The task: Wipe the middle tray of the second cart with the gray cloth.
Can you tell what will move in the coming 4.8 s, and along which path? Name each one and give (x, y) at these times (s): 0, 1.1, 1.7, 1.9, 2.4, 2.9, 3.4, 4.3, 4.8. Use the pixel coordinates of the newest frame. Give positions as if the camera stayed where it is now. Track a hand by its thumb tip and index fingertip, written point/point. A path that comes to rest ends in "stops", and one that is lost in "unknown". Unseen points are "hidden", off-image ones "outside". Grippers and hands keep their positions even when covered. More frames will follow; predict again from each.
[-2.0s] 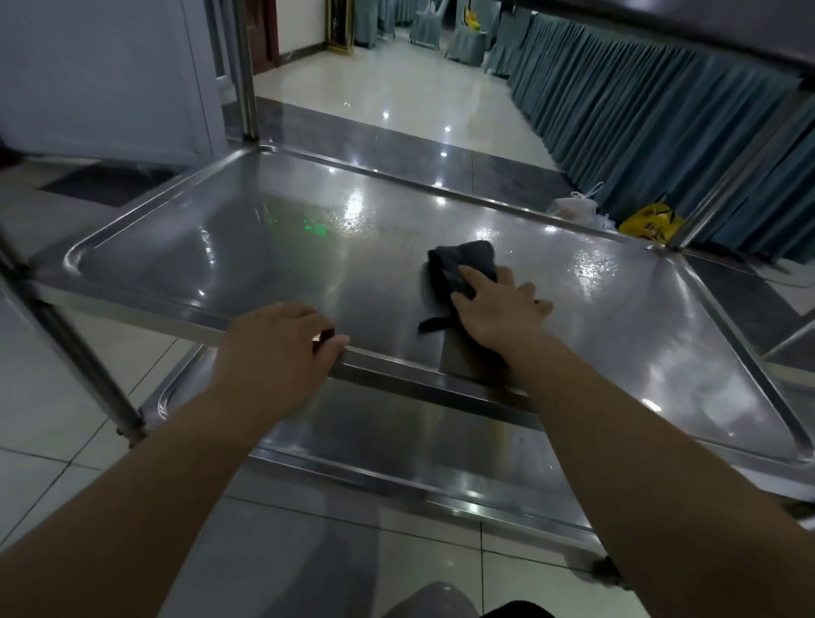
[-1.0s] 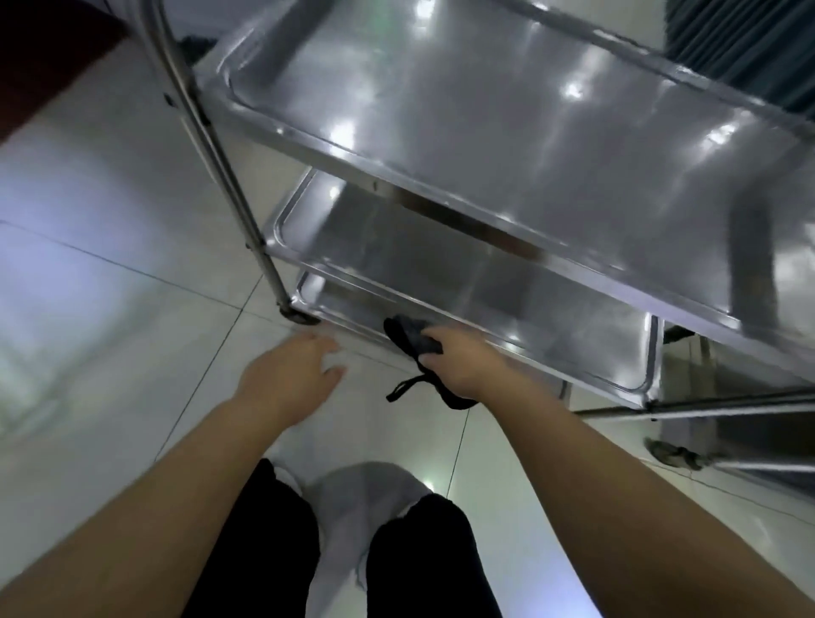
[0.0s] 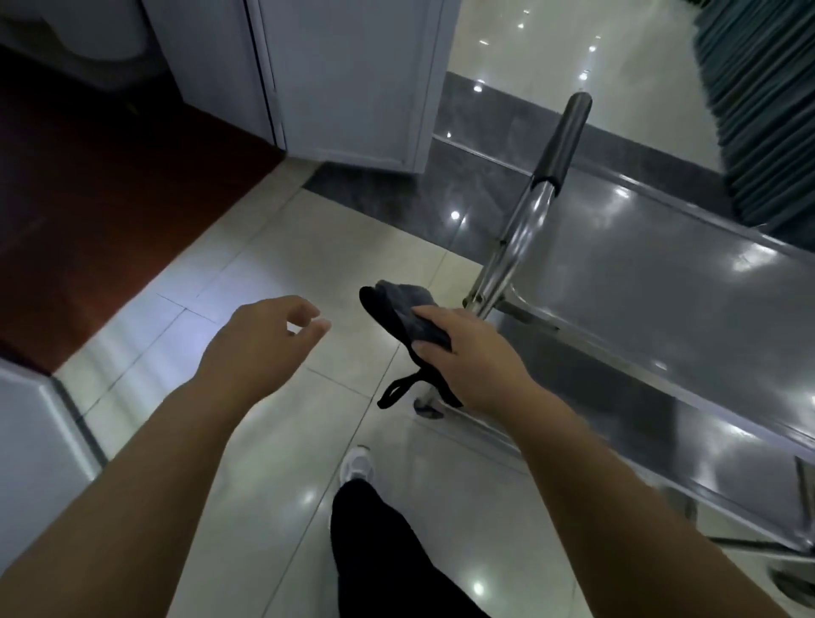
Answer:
dark gray cloth: (410, 321) (401, 83) (505, 55) (535, 52) (608, 71) (682, 129) (754, 179) (744, 300) (764, 360)
left hand: (327, 316)/(320, 312) (326, 41)/(326, 51) (462, 20)/(457, 25) (496, 21)/(491, 26) (599, 28)/(595, 32) (700, 92)/(696, 99) (796, 157)/(791, 167) (804, 313)/outside (810, 359)/outside
right hand: (414, 337)/(408, 305) (396, 86)/(405, 84) (498, 54)/(509, 57) (529, 51)/(539, 55) (601, 67)/(615, 76) (675, 123)/(684, 135) (749, 170)/(753, 186) (743, 293)/(745, 309) (753, 353)/(770, 366)

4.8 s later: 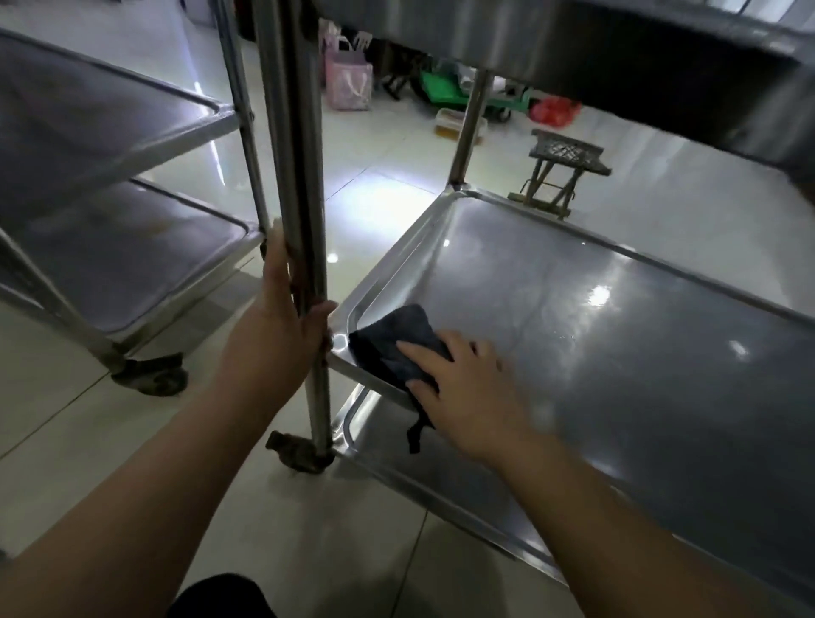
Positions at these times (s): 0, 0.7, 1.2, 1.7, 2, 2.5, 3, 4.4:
dark gray cloth: (399, 349) (461, 268) (524, 310) (614, 340) (490, 355) (592, 401) (622, 375) (653, 461)
left hand: (331, 306)/(277, 219) (331, 305)/(270, 217) (335, 336)/(292, 275) (413, 377)/(409, 382) (414, 375)/(411, 381) (478, 393)/(475, 398) (512, 404)/(503, 412) (579, 448)/(555, 439)
right hand: (409, 374)/(398, 333) (463, 279)/(465, 259) (523, 322)/(532, 298) (602, 355)/(610, 335) (505, 380)/(498, 342) (607, 428)/(599, 388) (637, 400)/(631, 368) (674, 500)/(675, 456)

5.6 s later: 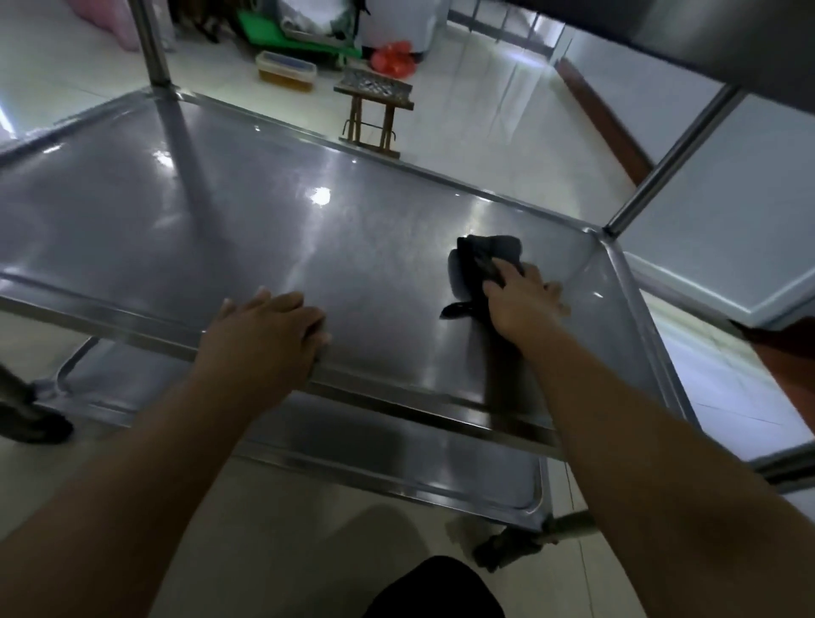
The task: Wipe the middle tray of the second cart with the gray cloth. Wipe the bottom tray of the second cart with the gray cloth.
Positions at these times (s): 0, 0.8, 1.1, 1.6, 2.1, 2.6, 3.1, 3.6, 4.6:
dark gray cloth: (485, 268) (526, 351) (531, 298) (533, 316) (603, 373) (597, 382) (401, 384) (204, 464) (134, 347)
left hand: (324, 331)/(311, 339) (434, 365)/(426, 353) (431, 369)/(425, 365) (436, 361)/(422, 361) (426, 381)/(421, 365) (445, 398)/(402, 385) (299, 402)/(301, 386) (89, 471)/(91, 462) outside
right hand: (492, 280)/(497, 255) (554, 379)/(539, 344) (532, 316)/(534, 288) (551, 345)/(548, 313) (613, 401)/(622, 368) (600, 409)/(617, 380) (388, 424)/(417, 387) (203, 499)/(215, 464) (140, 361)/(144, 338)

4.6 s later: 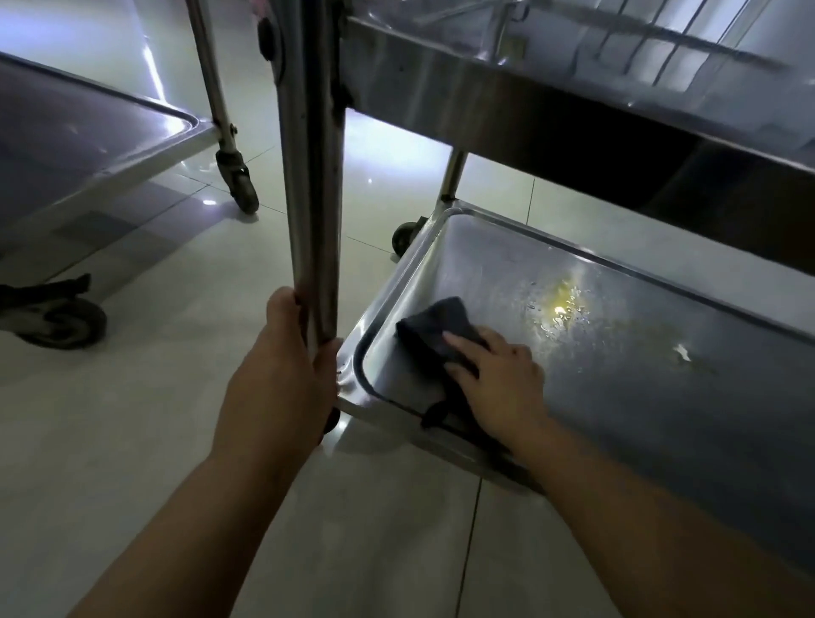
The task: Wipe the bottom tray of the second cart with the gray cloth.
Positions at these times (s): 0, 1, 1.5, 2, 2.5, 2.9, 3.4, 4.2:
dark gray cloth: (439, 336) (501, 312) (590, 348) (643, 368) (705, 412) (743, 448) (735, 399) outside
left hand: (341, 335)/(317, 309) (337, 357)/(304, 329) (473, 435)/(460, 421) (502, 435)/(468, 436) (522, 449)/(504, 446) (601, 481)/(582, 442) (604, 491)/(586, 456) (671, 528)/(645, 488)
right hand: (451, 357)/(448, 326) (505, 333)/(509, 302) (594, 371)/(598, 341) (641, 394)/(652, 365) (703, 439)/(717, 406) (764, 484)/(763, 444) (737, 422)/(734, 396) outside

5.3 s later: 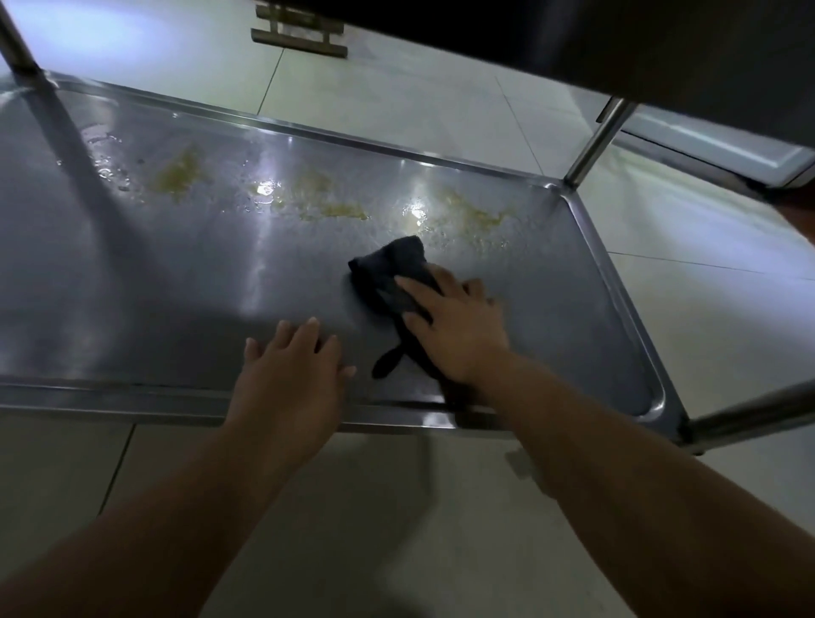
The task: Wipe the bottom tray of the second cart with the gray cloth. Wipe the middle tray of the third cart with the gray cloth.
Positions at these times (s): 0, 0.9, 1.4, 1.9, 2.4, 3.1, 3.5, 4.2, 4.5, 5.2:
dark gray cloth: (395, 279) (500, 338) (563, 353) (444, 369) (414, 428) hidden hidden hidden hidden outside
left hand: (348, 364)/(333, 360) (430, 397)/(410, 354) (434, 401)/(412, 355) (339, 420)/(326, 388) (265, 508)/(256, 440) unknown
right hand: (407, 312)/(402, 275) (514, 378)/(508, 337) (579, 386)/(584, 350) (447, 416)/(453, 372) (453, 480)/(442, 462) unknown

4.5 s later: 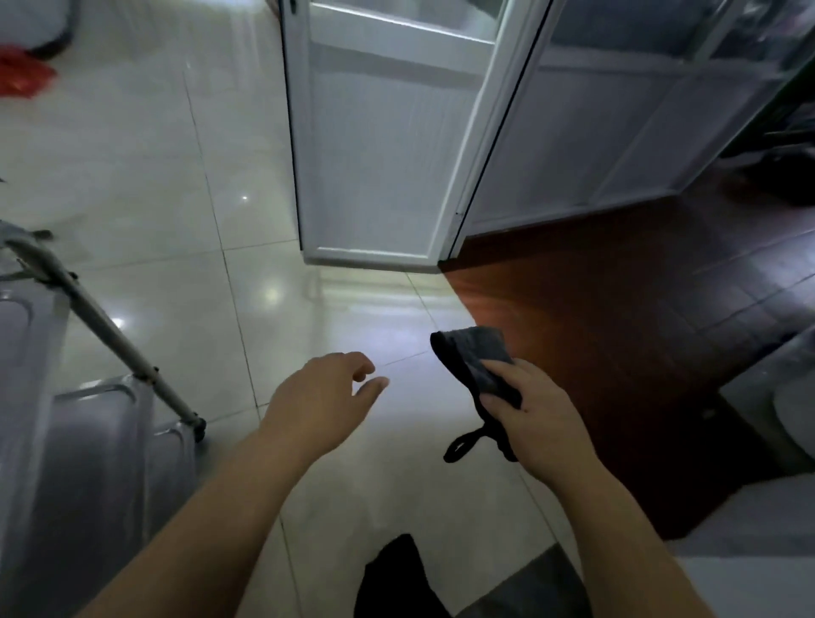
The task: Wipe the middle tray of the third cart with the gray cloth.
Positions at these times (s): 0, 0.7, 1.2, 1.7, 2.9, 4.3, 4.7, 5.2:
dark gray cloth: (476, 362) (318, 174) (178, 111) outside outside (163, 428) (184, 437) (179, 448)
left hand: (386, 373)/(377, 366) (240, 214)/(234, 222) (107, 140)/(104, 152) outside outside (166, 403)/(182, 405) (164, 403)/(179, 405) (169, 402)/(185, 402)
right hand: (484, 394)/(478, 356) (334, 182)/(319, 171) (195, 113)/(178, 110) (7, 94)/outside outside (153, 419)/(166, 427) (182, 427)/(193, 436) (169, 445)/(185, 451)

